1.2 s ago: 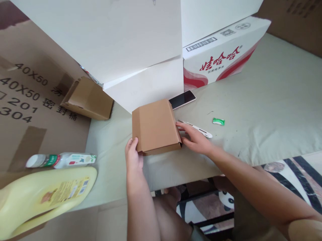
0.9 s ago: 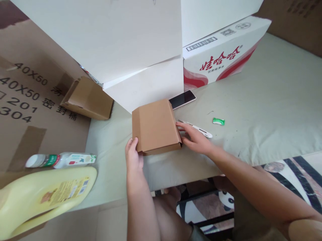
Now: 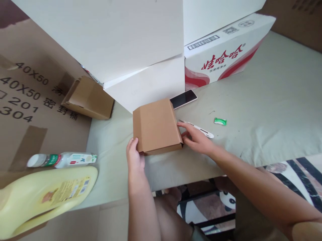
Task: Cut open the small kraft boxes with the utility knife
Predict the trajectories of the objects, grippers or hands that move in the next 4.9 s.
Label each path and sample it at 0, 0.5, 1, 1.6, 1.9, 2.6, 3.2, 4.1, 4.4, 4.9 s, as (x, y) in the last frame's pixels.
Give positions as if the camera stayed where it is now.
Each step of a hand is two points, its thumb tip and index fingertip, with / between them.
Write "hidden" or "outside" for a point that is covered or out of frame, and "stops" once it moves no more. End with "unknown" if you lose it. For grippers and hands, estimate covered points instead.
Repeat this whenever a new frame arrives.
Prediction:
white utility knife: (199, 129) (199, 129) (199, 129) (199, 129) (194, 125) (190, 124) (188, 126) (189, 127) stops
left hand: (139, 138)/(137, 142) (139, 137)/(137, 141) (139, 137)/(137, 141) (136, 137)/(136, 140) (129, 140)/(132, 138) (133, 138)/(135, 136) stops
right hand: (185, 139)/(175, 125) (185, 139)/(174, 125) (185, 138)/(175, 125) (180, 140)/(176, 123) (190, 128)/(189, 121) (189, 126)/(184, 126) (188, 127)/(182, 129) (187, 129)/(183, 132) (188, 130)/(185, 135) (188, 131)/(185, 136)

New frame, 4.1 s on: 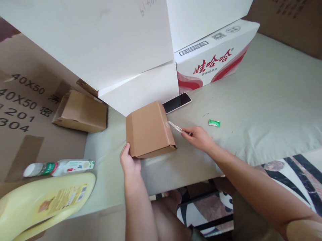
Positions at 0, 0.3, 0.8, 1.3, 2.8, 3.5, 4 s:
white utility knife: (183, 131) (183, 132) (183, 133) (182, 133) (190, 128) (195, 131) (195, 131)
right hand: (182, 133)/(179, 136) (182, 134)/(180, 138) (183, 135)/(180, 139) (183, 136)/(181, 140) (192, 130)/(187, 125) (176, 146)/(169, 130) (176, 142)/(170, 132)

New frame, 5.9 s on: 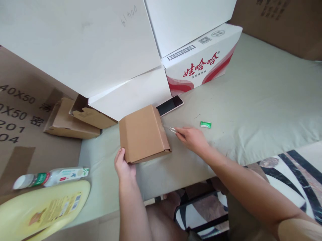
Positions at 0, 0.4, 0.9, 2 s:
white utility knife: (177, 132) (177, 132) (176, 134) (196, 129)
right hand: (177, 133)/(174, 132) (177, 133)/(174, 131) (176, 137)/(174, 135) (195, 131)/(190, 122)

